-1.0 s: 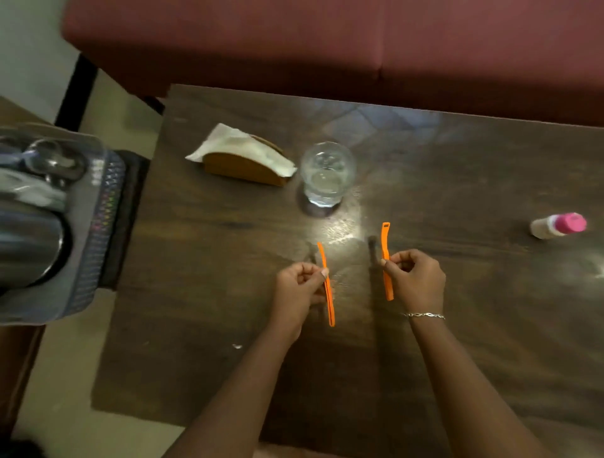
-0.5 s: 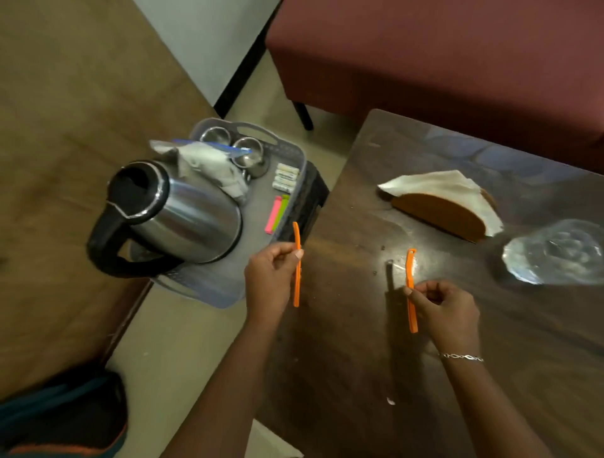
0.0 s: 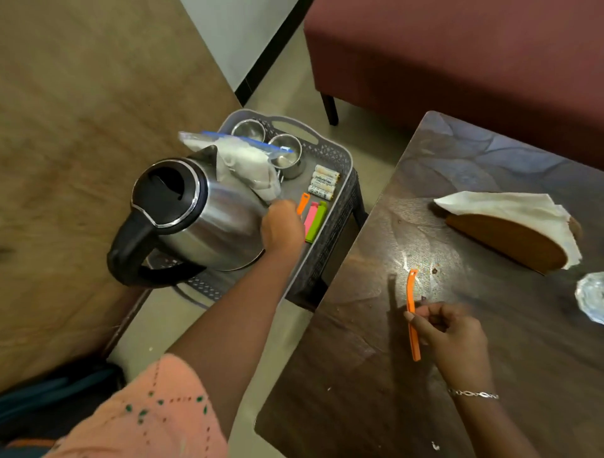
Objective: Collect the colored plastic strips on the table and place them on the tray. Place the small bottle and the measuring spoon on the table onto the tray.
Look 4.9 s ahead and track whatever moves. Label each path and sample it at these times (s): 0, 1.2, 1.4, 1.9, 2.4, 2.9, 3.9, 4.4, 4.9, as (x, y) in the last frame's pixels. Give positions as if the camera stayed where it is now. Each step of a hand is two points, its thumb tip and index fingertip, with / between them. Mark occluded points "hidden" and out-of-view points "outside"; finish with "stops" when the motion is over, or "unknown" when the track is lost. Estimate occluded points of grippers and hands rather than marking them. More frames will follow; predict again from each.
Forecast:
orange plastic strip clip: (301, 208) (289, 221) stops
orange plastic strip clip: (412, 314) (349, 269) (311, 237) (284, 246) (305, 204) (295, 227) stops
left hand: (289, 213)/(292, 214) (329, 245)/(329, 256) (288, 269)/(287, 286) (283, 284)/(286, 307) (284, 295)/(287, 310) (289, 289)/(286, 309) (294, 245)/(283, 243) (527, 397)/(456, 339) outside
right hand: (406, 316)/(412, 319) (341, 264)/(347, 267) (302, 229)/(312, 231) (284, 212)/(293, 213) (287, 217)/(293, 216) (283, 194)/(292, 203) (447, 299)/(453, 306) (572, 422)/outside outside

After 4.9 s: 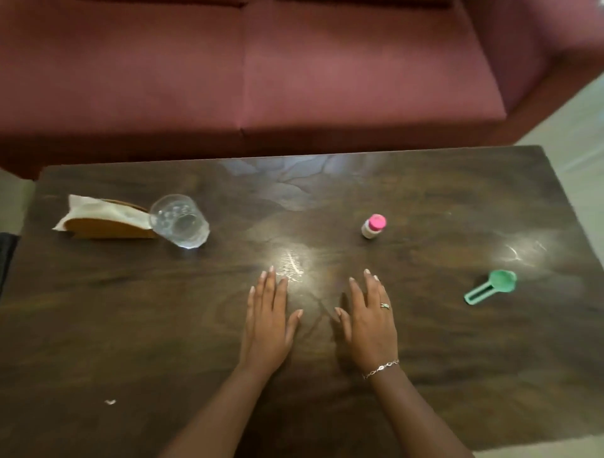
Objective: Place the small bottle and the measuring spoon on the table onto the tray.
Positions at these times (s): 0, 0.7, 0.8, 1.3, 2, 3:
small white bottle with pink cap: (374, 226) (374, 226) (375, 227) (360, 235) (133, 286) outside
green measuring spoon: (494, 285) (494, 285) (494, 285) (474, 274) (200, 271) outside
left hand: (299, 308)/(283, 282) (376, 247)/(376, 211) (379, 239)/(381, 206) (360, 231)/(361, 218) (111, 300)/(106, 274) outside
right hand: (340, 316)/(353, 287) (489, 296)/(488, 311) (485, 289)/(486, 304) (457, 278)/(461, 285) (221, 276)/(213, 267) outside

